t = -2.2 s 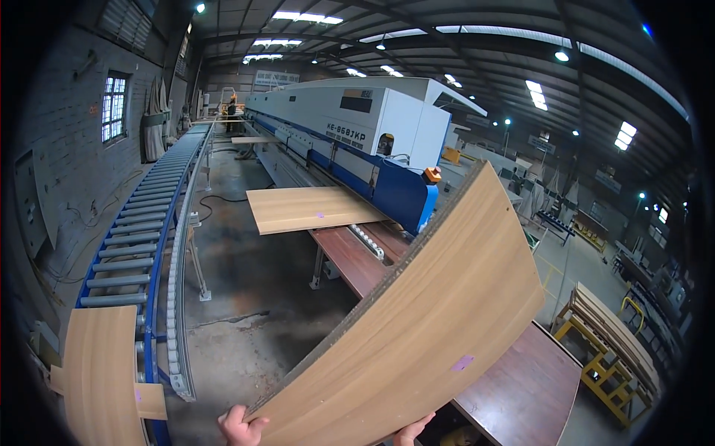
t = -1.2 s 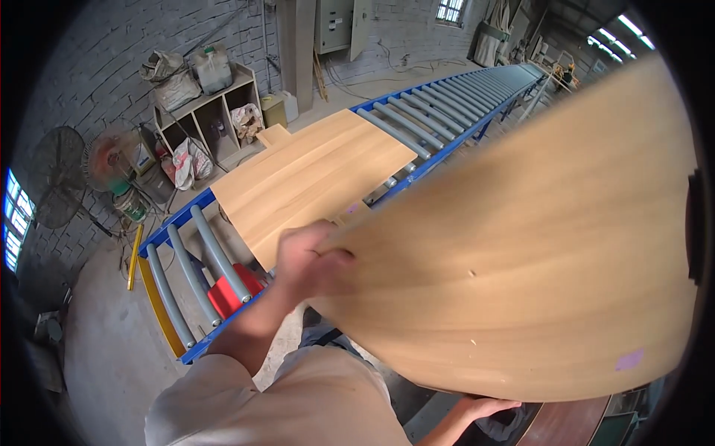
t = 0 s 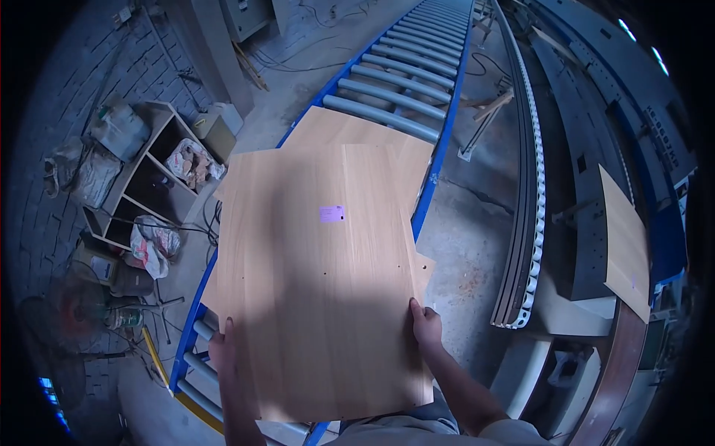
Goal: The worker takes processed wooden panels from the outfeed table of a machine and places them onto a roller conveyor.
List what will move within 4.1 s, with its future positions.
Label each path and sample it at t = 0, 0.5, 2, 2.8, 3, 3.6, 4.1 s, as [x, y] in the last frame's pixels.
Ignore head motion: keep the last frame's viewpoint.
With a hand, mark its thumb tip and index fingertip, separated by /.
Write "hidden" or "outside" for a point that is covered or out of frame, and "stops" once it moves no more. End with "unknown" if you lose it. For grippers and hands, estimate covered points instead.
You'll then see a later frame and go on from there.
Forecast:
wide light wood panel with purple label: [322, 273] [344, 236] [531, 213] stops
large light wood panel with purple label: [626, 245] [626, 245] [626, 245] [649, 301] [652, 291] [631, 310] [631, 326]
left hand: [228, 322]/[230, 339] [253, 256]/[247, 272] [304, 272]/[295, 262] [570, 297]/[565, 288] [588, 272]/[584, 255] [590, 237]/[584, 239] [601, 251]/[593, 250]
right hand: [412, 302]/[415, 318] [412, 281]/[411, 297] [470, 364]/[459, 371] [597, 343]/[591, 340] [604, 343]/[597, 336] [593, 370]/[588, 364] [581, 395]/[573, 392]

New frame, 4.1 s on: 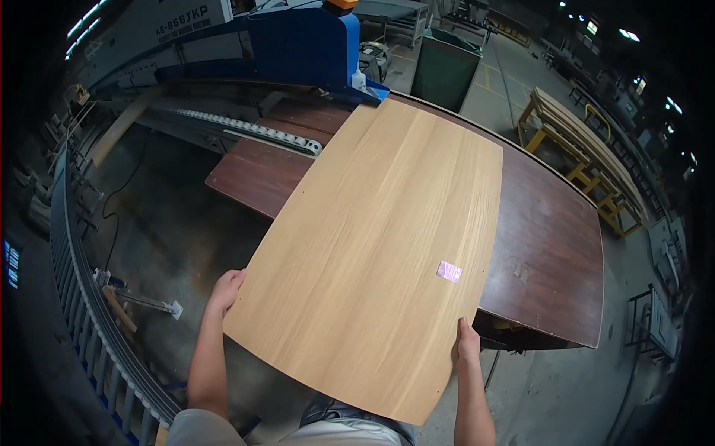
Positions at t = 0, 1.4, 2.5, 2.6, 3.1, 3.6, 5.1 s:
large light wood panel with purple label: [374, 251] [486, 303] [477, 290] [479, 291] [487, 273] [452, 433] hidden
left hand: [242, 271]/[242, 275] [330, 348]/[325, 351] [356, 303]/[349, 307] [359, 303]/[353, 307] [354, 316]/[348, 314] outside unknown
right hand: [463, 319]/[454, 319] [509, 377]/[500, 384] [509, 366]/[497, 365] [516, 359]/[504, 358] [538, 346]/[527, 340] [588, 330]/[572, 309] outside

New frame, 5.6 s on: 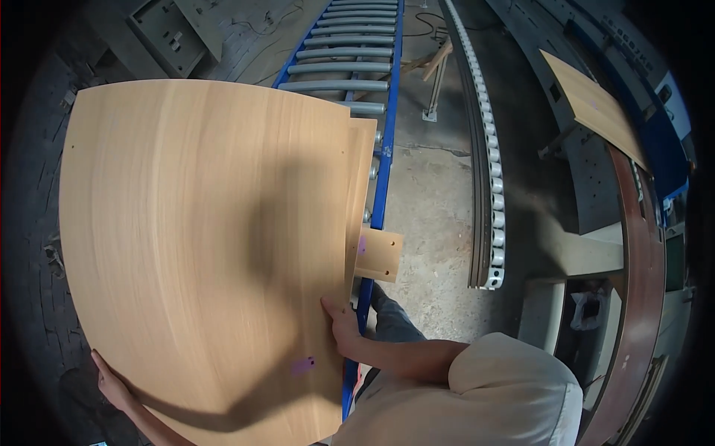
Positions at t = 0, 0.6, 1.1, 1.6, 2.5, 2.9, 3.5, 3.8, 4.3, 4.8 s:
large light wood panel with purple label: [207, 256] [258, 201] [260, 210] [268, 208] [303, 228] stops
medium light wood panel with purple label: [595, 108] [595, 108] [595, 108] [595, 108] [595, 108] [595, 108] [595, 108] [595, 108] [641, 207] [633, 210]
left hand: [96, 347]/[108, 352] [200, 232]/[203, 251] [221, 221]/[221, 237] [241, 255]/[226, 248] [263, 345]/[256, 343] unknown
right hand: [328, 296]/[325, 298] [364, 244]/[365, 251] [370, 230]/[370, 239] [357, 248]/[366, 255] [374, 294]/[383, 292] [509, 343]/[502, 345] [549, 351]/[544, 356] [579, 326]/[573, 326] [616, 272]/[607, 265] [614, 255]/[608, 251]

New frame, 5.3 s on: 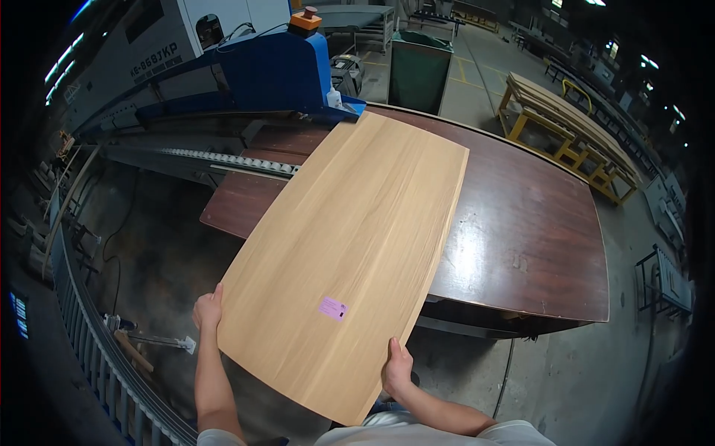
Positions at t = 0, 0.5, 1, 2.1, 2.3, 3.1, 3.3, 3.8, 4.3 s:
medium light wood panel with purple label: [346, 256] [389, 287] [394, 307] [385, 314] [363, 384] hidden hidden outside outside
left hand: [220, 285]/[217, 302] [253, 316]/[247, 331] [254, 332]/[247, 343] [301, 352]/[290, 377] outside unknown
right hand: [395, 340]/[386, 338] [436, 378]/[427, 373] [448, 378]/[439, 376] [517, 300]/[488, 297] unknown

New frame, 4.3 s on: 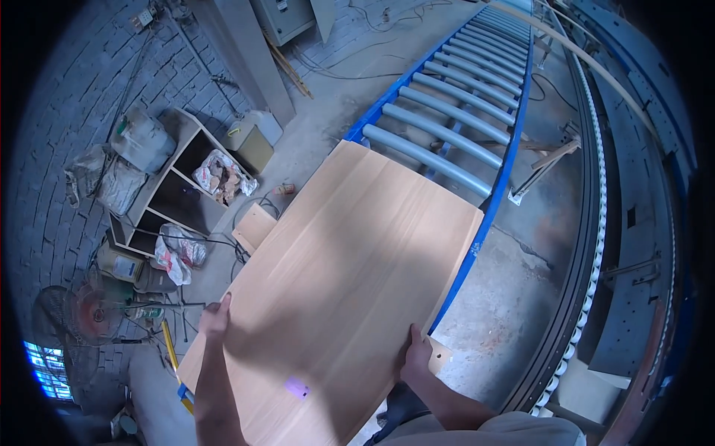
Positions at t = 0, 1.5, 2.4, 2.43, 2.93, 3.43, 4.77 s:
left hand: [229, 296]/[225, 311] [277, 387]/[259, 382] [492, 400]/[489, 372] [498, 396]/[495, 368] [509, 377]/[511, 357] [509, 378]/[510, 358] [511, 331]/[509, 321]
right hand: [414, 326]/[408, 330] [384, 402]/[386, 394] outside outside unknown

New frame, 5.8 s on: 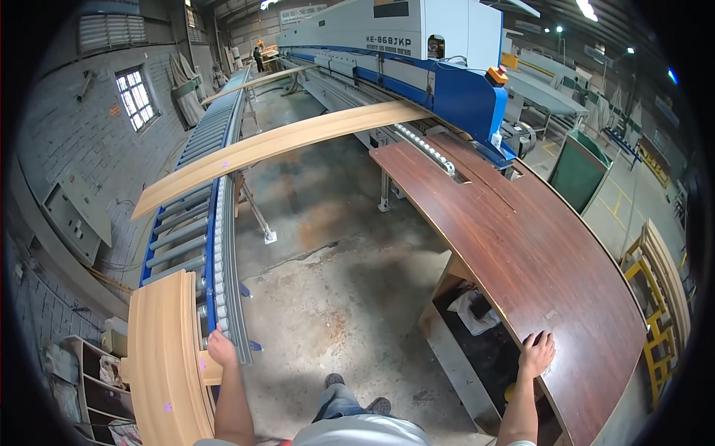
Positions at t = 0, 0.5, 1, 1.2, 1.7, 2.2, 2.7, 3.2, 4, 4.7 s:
long narrow light wood panel: [279, 142] [279, 142] [279, 142] [279, 142] [279, 142] [279, 142] [279, 142] [279, 142] [346, 135] [427, 180]
left hand: [214, 329]/[219, 331] [213, 329]/[222, 329] [216, 329]/[220, 327] [214, 328]/[219, 329] [216, 326]/[222, 330] [212, 331]/[212, 325] [310, 336]/[308, 322] [270, 244]/[276, 252] [271, 234]/[276, 234] [280, 252]/[287, 250]

